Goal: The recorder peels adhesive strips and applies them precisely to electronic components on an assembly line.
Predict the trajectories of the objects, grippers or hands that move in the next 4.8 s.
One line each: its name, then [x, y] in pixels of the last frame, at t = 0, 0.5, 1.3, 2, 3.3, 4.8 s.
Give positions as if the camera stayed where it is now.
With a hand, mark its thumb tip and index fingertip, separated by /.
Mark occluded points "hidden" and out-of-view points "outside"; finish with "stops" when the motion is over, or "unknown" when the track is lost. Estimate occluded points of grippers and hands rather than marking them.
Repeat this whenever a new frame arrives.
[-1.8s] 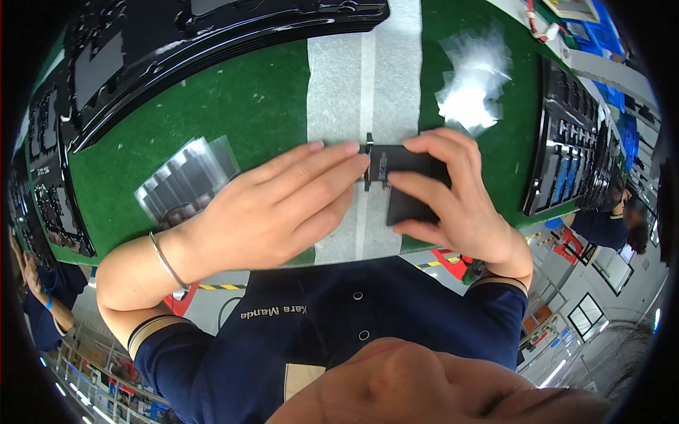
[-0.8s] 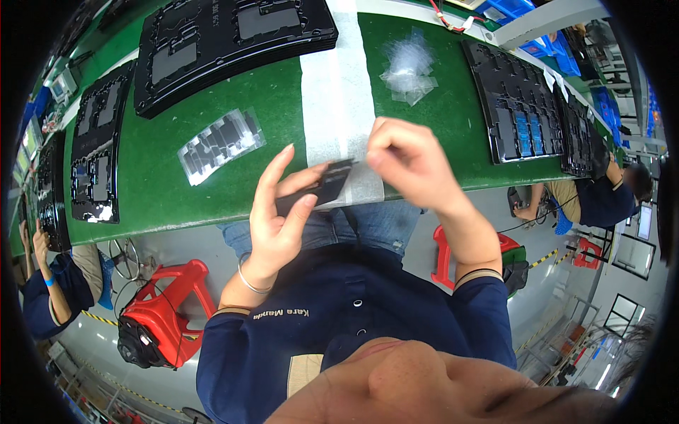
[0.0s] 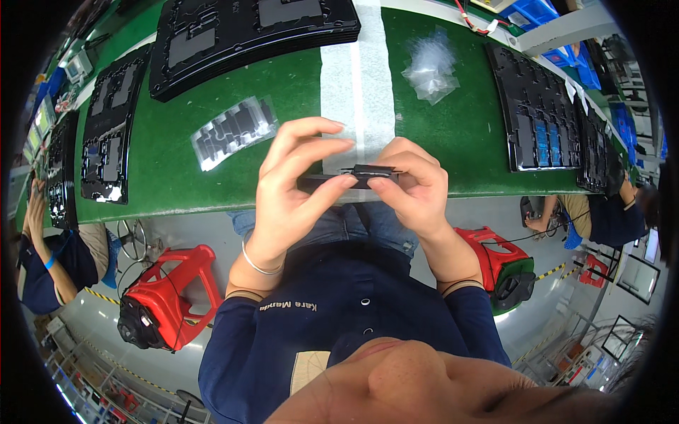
black L-shaped battery: [345, 181] [366, 164] [349, 179] [342, 164] [343, 178] [342, 176]
black tabbed adhesive strip: [373, 170] [382, 171] [361, 155] [351, 134] hidden hidden
left hand: [344, 176]/[341, 141] [371, 179]/[361, 160] [337, 184]/[316, 130] [337, 174]/[308, 126] [320, 171]/[336, 159] [323, 170]/[332, 155]
right hand: [367, 185]/[369, 167] [366, 171]/[381, 160] [371, 164]/[385, 144] [357, 197]/[373, 130] [360, 189]/[372, 149] [359, 126]/[363, 145]

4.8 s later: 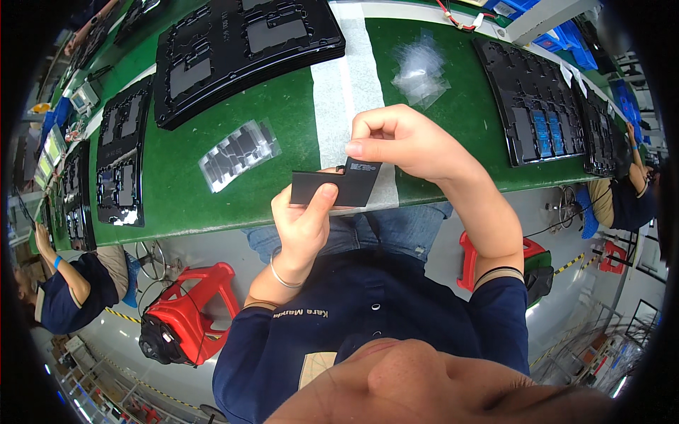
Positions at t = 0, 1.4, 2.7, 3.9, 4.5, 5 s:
black L-shaped battery: hidden hidden hidden [233, 27] [272, 29] [272, 29]
black L-shaped battery: hidden hidden hidden [151, 90] [183, 72] [183, 72]
black plastic battery tray: hidden outside hidden [200, 43] [230, 31] [236, 37]
left hand: [324, 184]/[332, 169] [177, 38]/[172, 31] unknown
right hand: [352, 139]/[358, 157] [341, 126]/[335, 125] [331, 163]/[329, 157] [312, 17]/[311, 2] [316, 50]/[321, 35] [311, 52]/[312, 36]

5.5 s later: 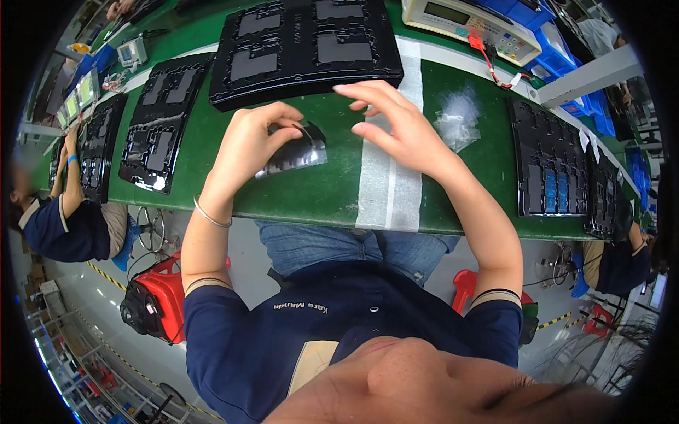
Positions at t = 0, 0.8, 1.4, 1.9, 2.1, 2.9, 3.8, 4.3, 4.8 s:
black L-shaped battery: [344, 49] [344, 49] [337, 50] [373, 136] [380, 144] [385, 175] [390, 180] [390, 175] [383, 152]
clear sheet of black adhesive strips: [297, 140] [389, 148] [377, 157] stops
left hand: [298, 132]/[299, 114] [367, 143]/[375, 123] [316, 33]/[312, 28] [356, 116]/[360, 99] [362, 133]/[371, 154] [375, 168]/[358, 186] [374, 166]/[372, 193] [374, 164]/[372, 191] [369, 148]/[376, 168]
right hand: [360, 128]/[343, 104] [451, 116]/[451, 106] [431, 111]/[437, 90] [387, 138]/[389, 129] [393, 144]/[393, 139] [381, 143]/[391, 151] [409, 149]/[367, 138] [418, 147]/[369, 134] [394, 157]/[386, 115]

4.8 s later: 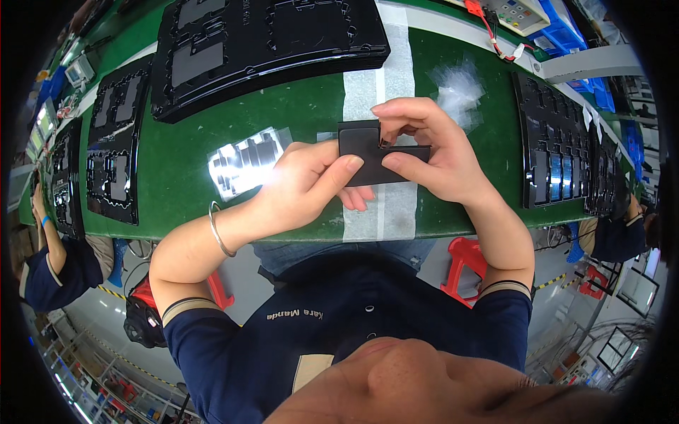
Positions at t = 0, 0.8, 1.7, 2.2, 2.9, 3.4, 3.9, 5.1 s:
black L-shaped battery: [371, 160] [422, 160] [419, 188] [417, 189] [416, 190] [416, 189] [417, 174] [361, 231]
clear sheet of black adhesive strips: [329, 139] [348, 152] [343, 163] [343, 163] [342, 164] [342, 162] [358, 150] [390, 150]
black tabbed adhesive strip: hidden [375, 161] [379, 177] [379, 178] [379, 180] [379, 177] [388, 160] [379, 198]
left hand: [353, 155]/[364, 173] [339, 204]/[361, 175] [340, 205]/[351, 195] [341, 206]/[352, 197] [340, 207]/[350, 198] [341, 205]/[352, 195] [349, 246]/[359, 239] [355, 231]/[326, 188]
right hand: [385, 162]/[374, 112] [428, 206]/[428, 185] [421, 223]/[409, 174] [420, 224]/[408, 176] [420, 223]/[408, 176] [423, 227]/[407, 179] [422, 192]/[411, 141] [373, 229]/[381, 212]

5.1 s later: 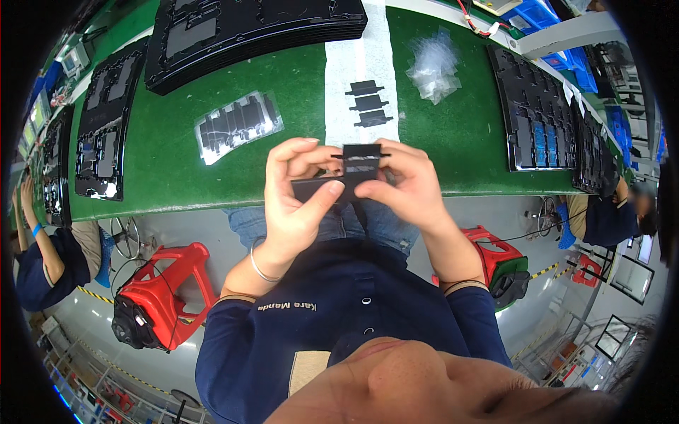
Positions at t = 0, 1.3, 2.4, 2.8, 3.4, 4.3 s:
black L-shaped battery: [345, 184] [371, 170] [361, 164] [367, 169] [356, 177] [358, 174]
black tabbed adhesive strip: [362, 154] [384, 147] [358, 142] [386, 139] hidden hidden
left hand: [338, 186]/[308, 141] [359, 173]/[343, 117] [347, 180]/[319, 148] [334, 172]/[330, 135] [325, 174]/[338, 162] [323, 174]/[334, 161]
right hand: [357, 185]/[365, 168] [368, 171]/[381, 163] [381, 179]/[383, 134] [388, 152]/[392, 151] [366, 180]/[364, 138] [380, 154]/[383, 148]

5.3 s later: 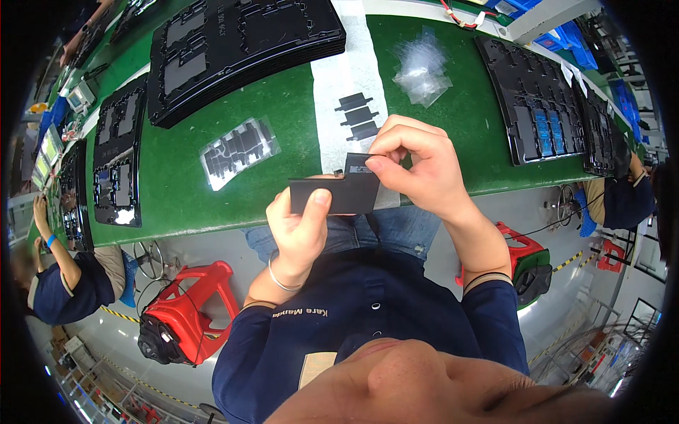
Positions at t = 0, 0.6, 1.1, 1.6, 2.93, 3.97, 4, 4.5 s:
black L-shaped battery: [344, 192] [359, 193] [281, 26] [272, 25] stops
black L-shaped battery: [185, 70] [185, 70] [185, 70] [185, 70] [185, 70] [315, 109] [317, 109] [346, 141]
clear sheet of black adhesive strips: [359, 117] [359, 117] [348, 127] [349, 167] [342, 143] [342, 143] [342, 143] hidden
clear backing film: hidden hidden hidden [360, 140] [410, 83] hidden hidden hidden
left hand: [320, 192]/[332, 177] [348, 217]/[351, 201] [264, 38]/[266, 26] [346, 151]/[362, 115] [257, 59]/[257, 44] [290, 78]/[278, 59] [295, 84]/[284, 64] [335, 132]/[347, 154]
right hand: [368, 163]/[370, 157] [389, 177]/[391, 177] [361, 200]/[360, 147] [385, 176]/[375, 170] [421, 77]/[418, 67] [339, 100]/[337, 78] [340, 102]/[343, 88] [354, 95]/[346, 115]

